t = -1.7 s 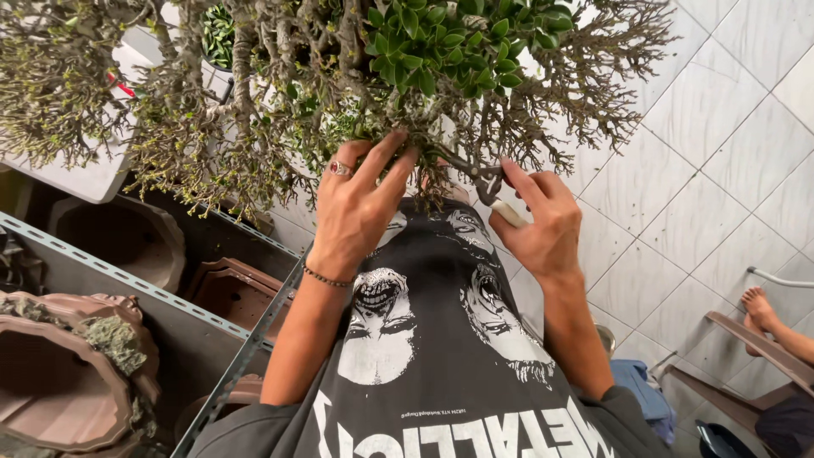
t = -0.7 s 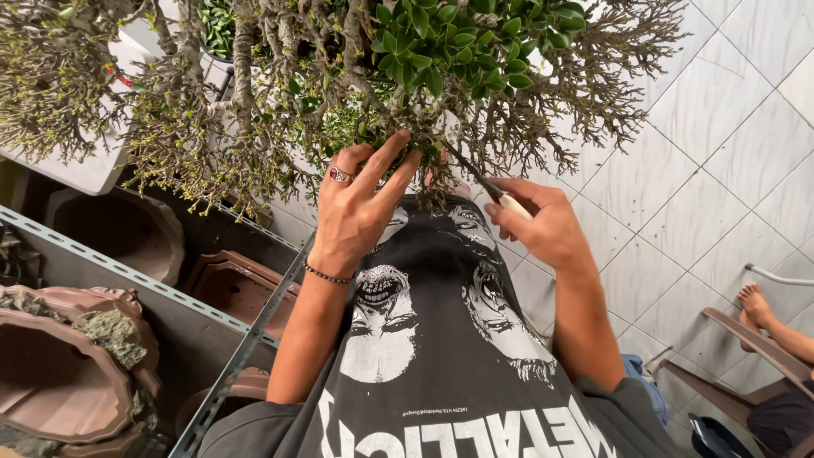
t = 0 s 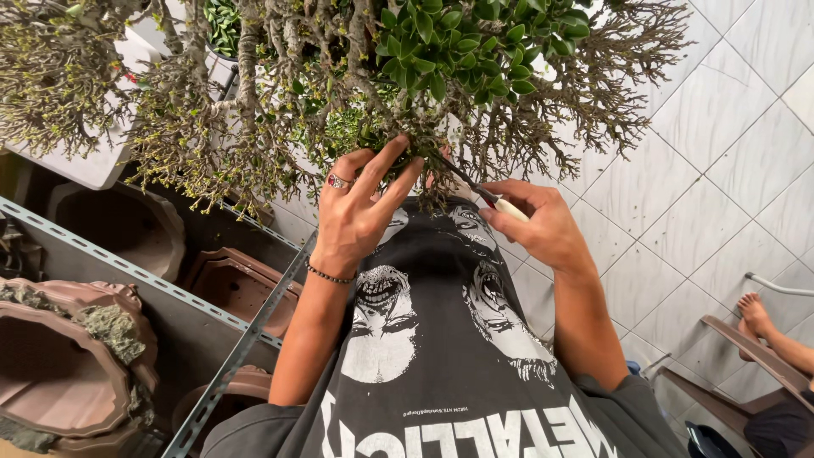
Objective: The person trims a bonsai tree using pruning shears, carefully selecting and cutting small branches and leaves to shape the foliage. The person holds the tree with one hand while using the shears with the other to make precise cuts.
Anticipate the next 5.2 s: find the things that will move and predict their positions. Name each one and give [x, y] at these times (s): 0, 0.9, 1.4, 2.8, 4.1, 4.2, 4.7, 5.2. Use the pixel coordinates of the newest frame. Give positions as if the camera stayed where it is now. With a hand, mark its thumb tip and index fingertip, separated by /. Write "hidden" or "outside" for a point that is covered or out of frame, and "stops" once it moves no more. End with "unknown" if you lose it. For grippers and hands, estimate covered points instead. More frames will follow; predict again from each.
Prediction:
pruning shears with red and white handles: [490, 198] [470, 206] [473, 204] [485, 226] [467, 224] [467, 228] stops
left hand: [398, 175]/[422, 164] [391, 177]/[418, 171] [400, 171]/[417, 171] [410, 177]/[418, 170] [402, 168]/[402, 173] stops
right hand: [485, 215]/[480, 191] [475, 216]/[463, 241] [470, 211]/[467, 229] [484, 244]/[475, 235] [461, 237]/[462, 247] [465, 240]/[457, 248] [470, 247]/[445, 255] [475, 237]/[440, 250]

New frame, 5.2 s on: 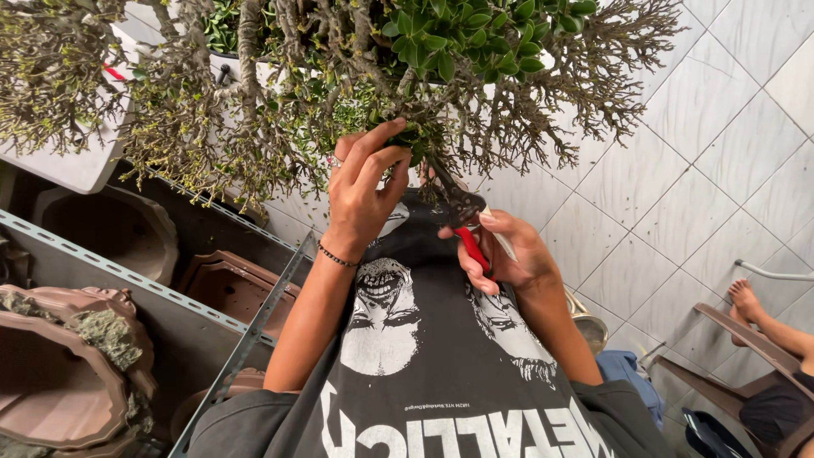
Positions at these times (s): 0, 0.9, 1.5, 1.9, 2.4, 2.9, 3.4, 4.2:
pruning shears with red and white handles: [469, 214] [464, 216] [465, 221] [475, 220] [462, 215] [452, 213] [456, 210] [449, 219]
left hand: [404, 149]/[408, 152] [413, 146]/[416, 146] [413, 148]/[431, 142] [398, 154]/[409, 154] [397, 153]/[408, 153] [399, 152]/[407, 153] [401, 152]/[408, 152] [392, 151]/[415, 141]
right hand: [484, 221]/[448, 235] [459, 227]/[451, 219] [462, 234]/[457, 227] [465, 235]/[461, 219] [456, 224]/[454, 207] [445, 223]/[440, 214] [449, 218]/[445, 210] [442, 230]/[437, 230]

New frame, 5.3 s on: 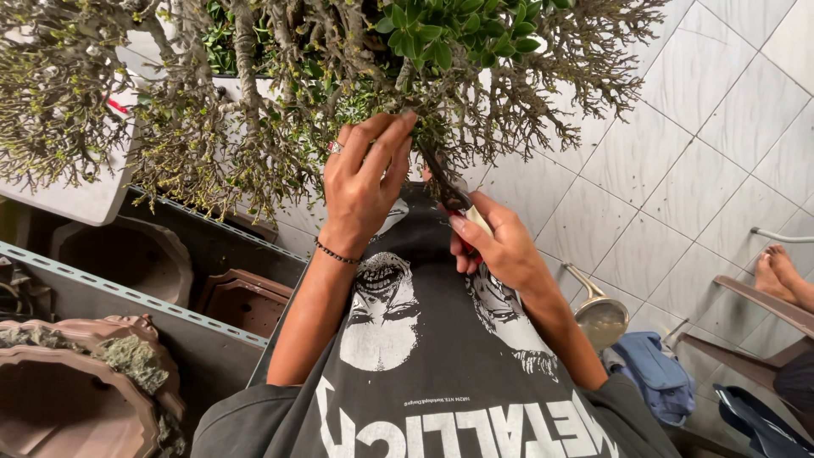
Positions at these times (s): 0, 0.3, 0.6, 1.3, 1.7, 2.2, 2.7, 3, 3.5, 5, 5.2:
pruning shears with red and white handles: [460, 205] [457, 201] [457, 201] [451, 204] [449, 205] [442, 201] [449, 207] [457, 206] [450, 208] [448, 200] [444, 201]
left hand: [403, 133]/[413, 116] [406, 136]/[412, 127] [405, 138]/[411, 129] [403, 138]/[409, 130] [397, 140]/[400, 127] [395, 145]/[407, 137] [394, 149]/[398, 151] [404, 149]/[405, 130] stops
right hand: [454, 219]/[448, 224] [453, 217]/[447, 219] [454, 217]/[446, 219] [447, 218]/[440, 221] [444, 219]/[440, 223] [438, 208]/[428, 219] [438, 216]/[440, 205] [449, 219]/[450, 208] [444, 220]/[443, 223] [442, 215]/[437, 218] [442, 213]/[431, 217]

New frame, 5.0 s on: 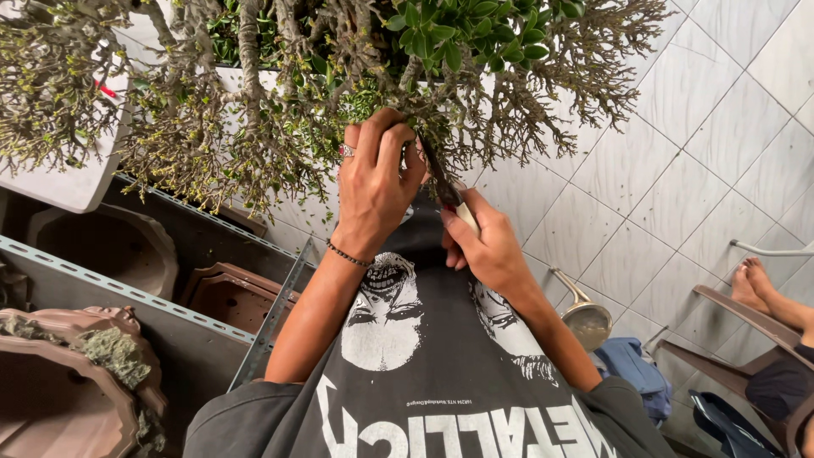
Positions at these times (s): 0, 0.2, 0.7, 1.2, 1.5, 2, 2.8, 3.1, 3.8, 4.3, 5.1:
pruning shears with red and white handles: [452, 201] [447, 202] [443, 202] [443, 198] [455, 207] [492, 210] [490, 199] [487, 197] [496, 209] [483, 198] [523, 180]
left hand: [406, 142]/[410, 136] [409, 144]/[412, 134] [413, 142]/[417, 124] [418, 138]/[421, 119] [410, 140]/[414, 126] [405, 173]/[418, 175] [398, 186]/[405, 176] [405, 181]/[411, 194] [429, 146]/[435, 150] [424, 147]/[428, 146] [412, 144]/[418, 153]
right hand: [446, 216]/[439, 219] [445, 214]/[434, 218] [438, 210]/[425, 208] [439, 210]/[434, 215] [449, 219]/[451, 209] [498, 218]/[478, 221] [496, 208]/[478, 216] [490, 204]/[477, 214] [488, 222]/[485, 206] [476, 207]/[477, 190] [513, 190]/[524, 165]

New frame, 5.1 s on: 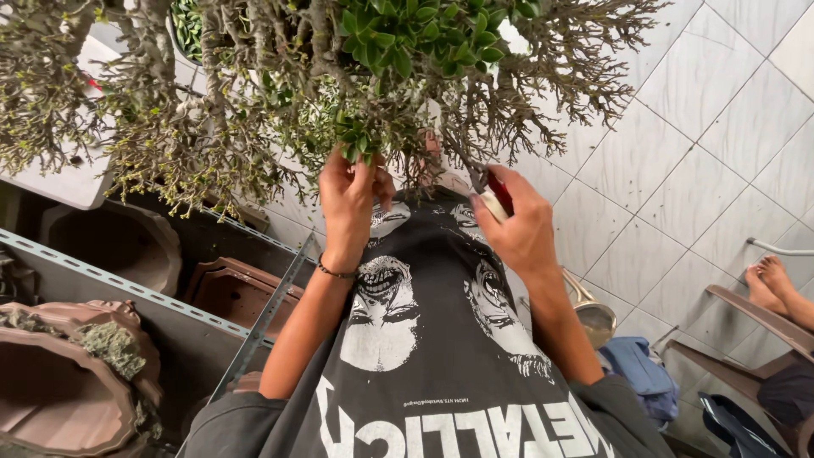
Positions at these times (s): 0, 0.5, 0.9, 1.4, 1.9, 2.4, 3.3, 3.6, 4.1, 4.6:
pruning shears with red and white handles: [485, 184] [474, 162] [464, 162] [464, 165] [471, 172] [454, 226] [451, 208] [454, 199] [447, 205] [441, 204]
left hand: [367, 149]/[375, 158] [401, 151]/[392, 137] [395, 158]/[387, 156] [400, 167]/[394, 155] [400, 162]/[391, 144] [404, 156]/[393, 141] [401, 157]/[390, 142] [400, 158]/[390, 145] [389, 164]/[383, 154] [386, 167]/[381, 158]
right hand: [474, 195]/[487, 169] [481, 175]/[487, 134] [469, 173]/[480, 137] [465, 175]/[478, 145] [474, 184]/[486, 157] [446, 234]/[438, 230] [447, 224]/[443, 205] [448, 213]/[448, 199] [442, 212]/[450, 222] [439, 214]/[426, 215]

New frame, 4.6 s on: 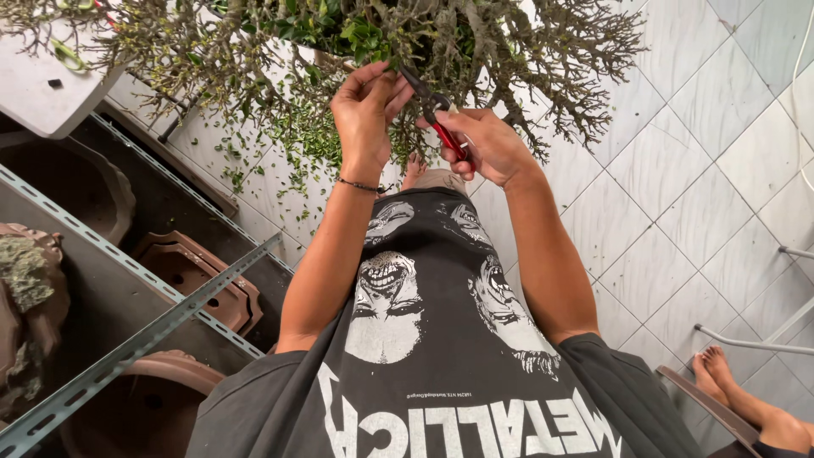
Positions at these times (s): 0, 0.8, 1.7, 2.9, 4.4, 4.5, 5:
pruning shears with red and white handles: [439, 111] [459, 90] [474, 147] [440, 62] [427, 25] [424, 22] [415, 7]
left hand: [390, 77]/[387, 68] [402, 57]/[403, 59] [278, 100]/[261, 79] [351, 17]/outside [353, 35]/[335, 21] stops
right hand: [437, 114]/[421, 128] [456, 113]/[477, 60] [463, 159]/[472, 127] [449, 81]/[453, 24] [443, 51]/outside [438, 52]/outside [433, 43]/outside

